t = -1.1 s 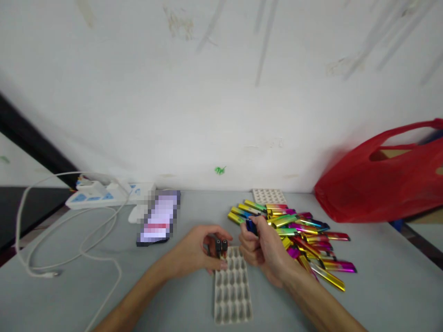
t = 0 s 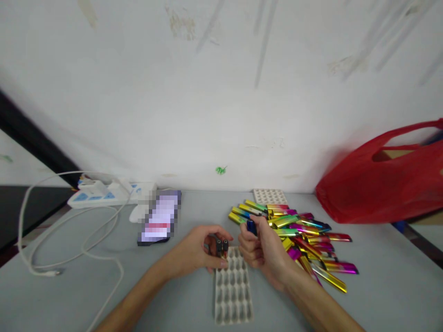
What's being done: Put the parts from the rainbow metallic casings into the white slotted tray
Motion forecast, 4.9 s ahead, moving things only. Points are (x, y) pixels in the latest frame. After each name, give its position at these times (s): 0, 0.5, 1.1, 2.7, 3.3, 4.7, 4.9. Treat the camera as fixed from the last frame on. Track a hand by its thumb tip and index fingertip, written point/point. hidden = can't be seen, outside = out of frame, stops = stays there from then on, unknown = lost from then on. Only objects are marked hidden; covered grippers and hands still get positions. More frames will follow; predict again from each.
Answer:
blue and gold metallic lighter: (252, 229) (248, 227) (246, 229) hidden (232, 246) stops
left hand: (230, 269)/(231, 244) (231, 269)/(230, 245) (232, 283)/(235, 247) stops
right hand: (246, 216)/(254, 239) (249, 210)/(243, 232) (250, 211)/(243, 216) unknown

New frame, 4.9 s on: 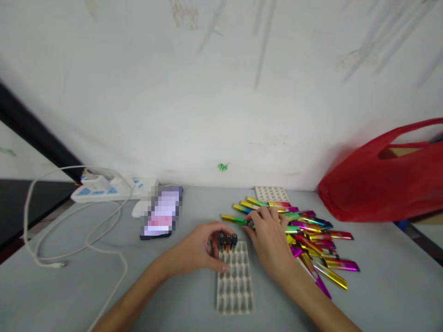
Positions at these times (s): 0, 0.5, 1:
green and gold metallic lighter: (236, 219) (240, 218) (250, 219)
right hand: (244, 221)/(244, 223) (243, 212)/(244, 212) (248, 204)/(246, 207)

